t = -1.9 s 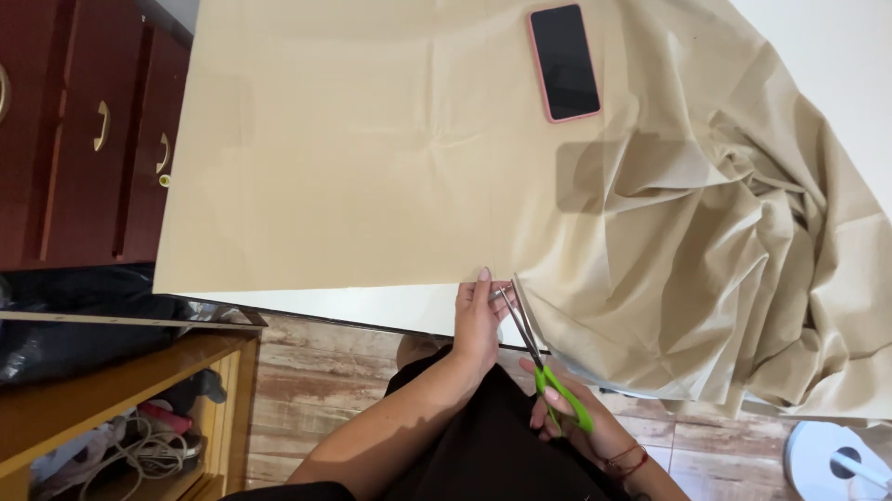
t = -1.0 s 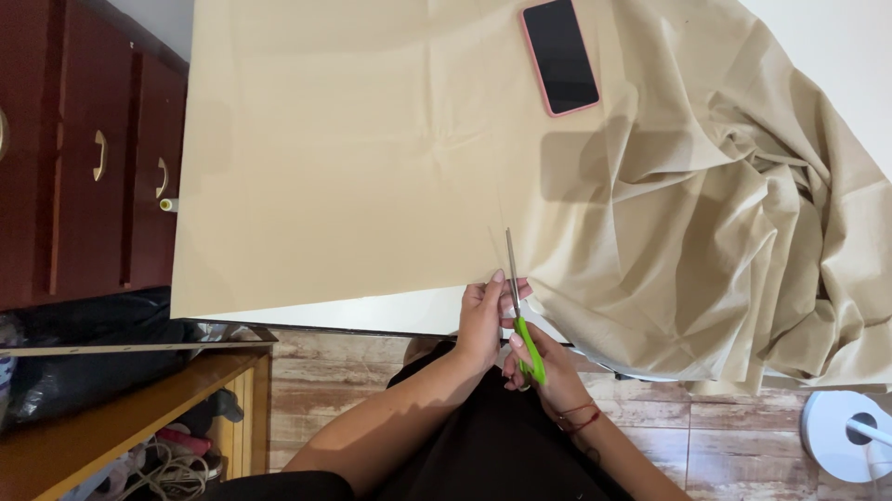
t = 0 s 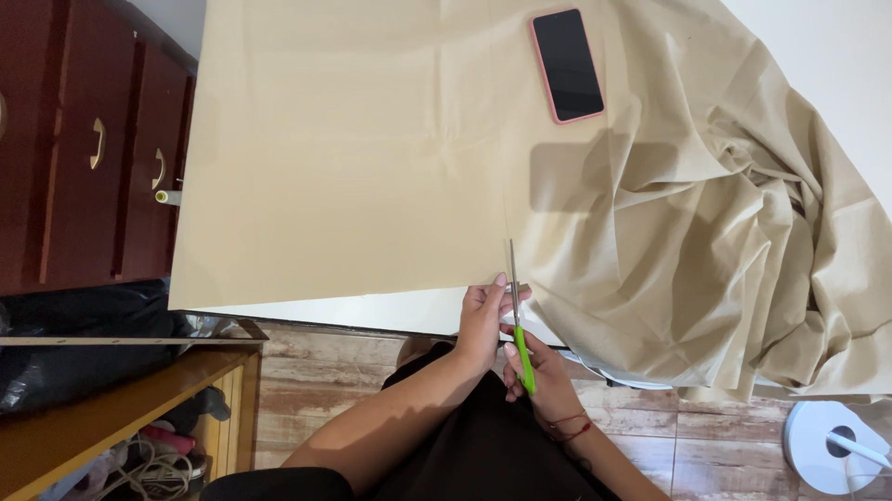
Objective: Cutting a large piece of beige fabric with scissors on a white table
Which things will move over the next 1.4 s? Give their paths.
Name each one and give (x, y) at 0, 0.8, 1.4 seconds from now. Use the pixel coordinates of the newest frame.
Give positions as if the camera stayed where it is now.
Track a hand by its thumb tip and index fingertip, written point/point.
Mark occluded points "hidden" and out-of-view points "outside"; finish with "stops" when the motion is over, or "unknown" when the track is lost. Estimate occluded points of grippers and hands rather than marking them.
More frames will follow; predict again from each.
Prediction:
green-handled scissors: (517, 324) (519, 322) (516, 301)
right hand: (504, 347)/(496, 328) (509, 347)/(501, 329) (504, 323)/(496, 317)

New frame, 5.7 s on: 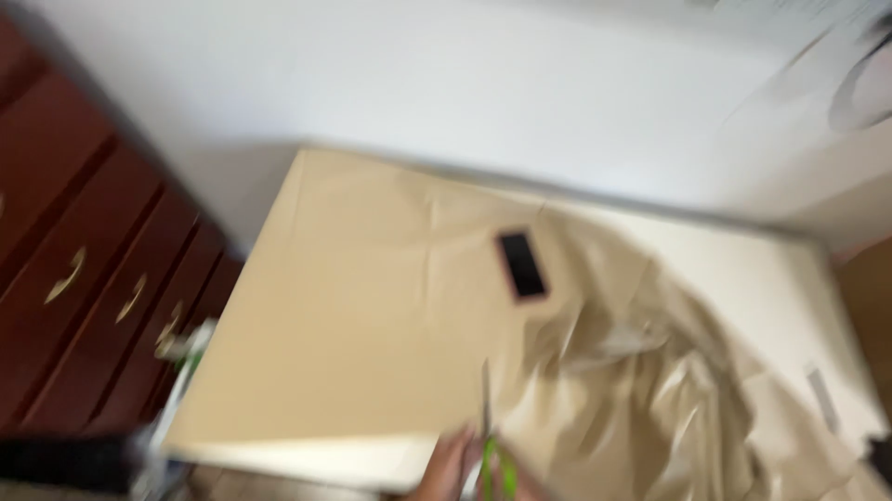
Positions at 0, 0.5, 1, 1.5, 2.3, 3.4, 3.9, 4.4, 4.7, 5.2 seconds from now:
green-handled scissors: hidden (490, 436) (486, 434) (486, 433) (487, 440) (487, 416) (486, 414) (487, 404) (485, 408) (486, 384)
left hand: (472, 424)/(483, 439) (474, 421)/(488, 431) (476, 424)/(489, 430) (476, 428)/(488, 427) (478, 423)/(489, 433) (474, 426)/(490, 457) (474, 430)/(480, 465) (475, 434)/(490, 457) (474, 438)/(487, 456) (473, 433)/(482, 449)

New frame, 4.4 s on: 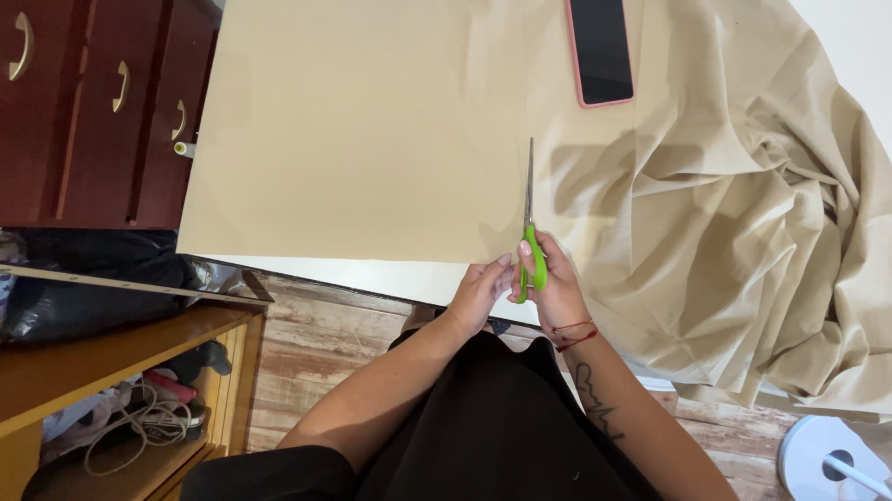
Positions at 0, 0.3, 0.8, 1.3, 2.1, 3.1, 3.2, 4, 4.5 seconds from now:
green-handled scissors: (530, 224) (527, 228) (532, 201) (530, 201) (529, 174) (525, 153) (525, 147) (525, 134) (527, 106)
large beige fabric: (538, 159) (541, 160) (544, 156) (546, 156) (542, 156) (540, 147) (539, 144) (541, 137) (514, 140)
left hand: (511, 255)/(526, 279) (510, 259)/(523, 277) (510, 253)/(518, 270) (511, 255)/(519, 272) (509, 259)/(524, 261) (505, 260)/(525, 264) (503, 261)/(523, 266) (502, 270)/(521, 271) (503, 266)/(497, 292)
right hand: (523, 242)/(518, 235) (520, 245)/(516, 236) (526, 213)/(517, 212) (519, 215)/(516, 210) (520, 185)/(517, 186) (517, 162)/(513, 166) (518, 154)/(513, 161) (516, 140)/(511, 149) (521, 105)/(522, 136)

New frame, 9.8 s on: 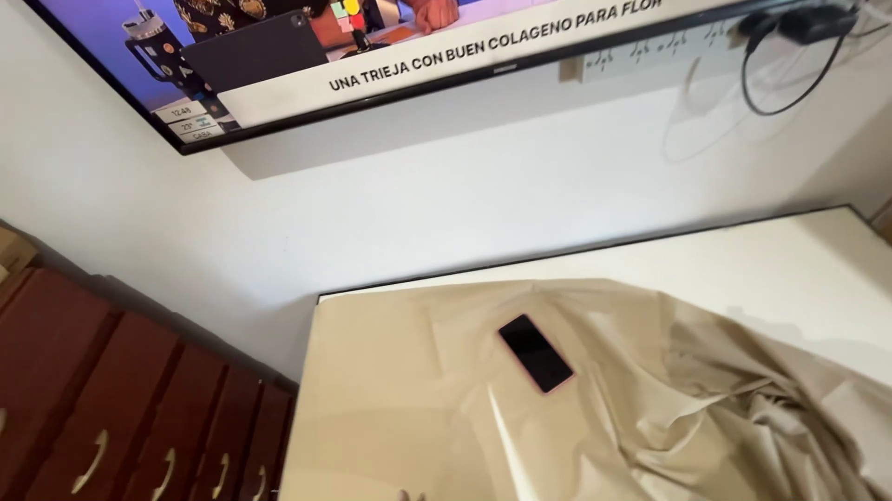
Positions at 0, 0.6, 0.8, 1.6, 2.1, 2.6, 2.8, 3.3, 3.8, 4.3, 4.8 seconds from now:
green-handled scissors: hidden hidden hidden (539, 357) (549, 369) (551, 384) (546, 463) (504, 442) (503, 437) (505, 440) (503, 424)
large beige fabric: hidden (526, 418) (518, 416) (507, 413) (506, 425) (522, 431) (503, 425) (510, 425) (508, 425) (504, 423) (500, 417)

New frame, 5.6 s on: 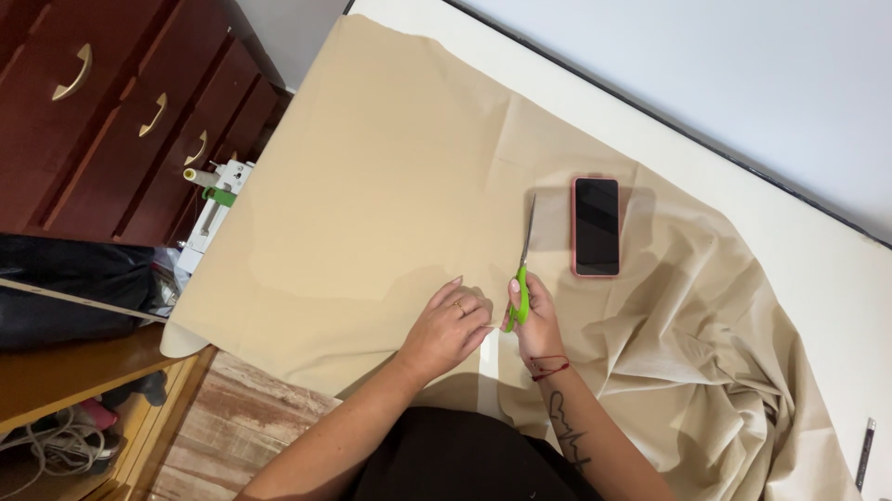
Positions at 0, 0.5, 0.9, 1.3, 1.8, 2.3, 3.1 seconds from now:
green-handled scissors: (523, 267) (525, 242) (523, 244) (523, 242) (532, 219) (531, 219) (540, 201)
large beige fabric: (537, 274) (511, 268) (509, 270) (507, 270) (510, 274) stops
right hand: (515, 281)/(510, 278) (521, 253)/(514, 256) (515, 254)/(507, 255) (515, 253)/(508, 252) (526, 226)/(521, 238) (523, 230)/(517, 238) (540, 209)/(523, 213)

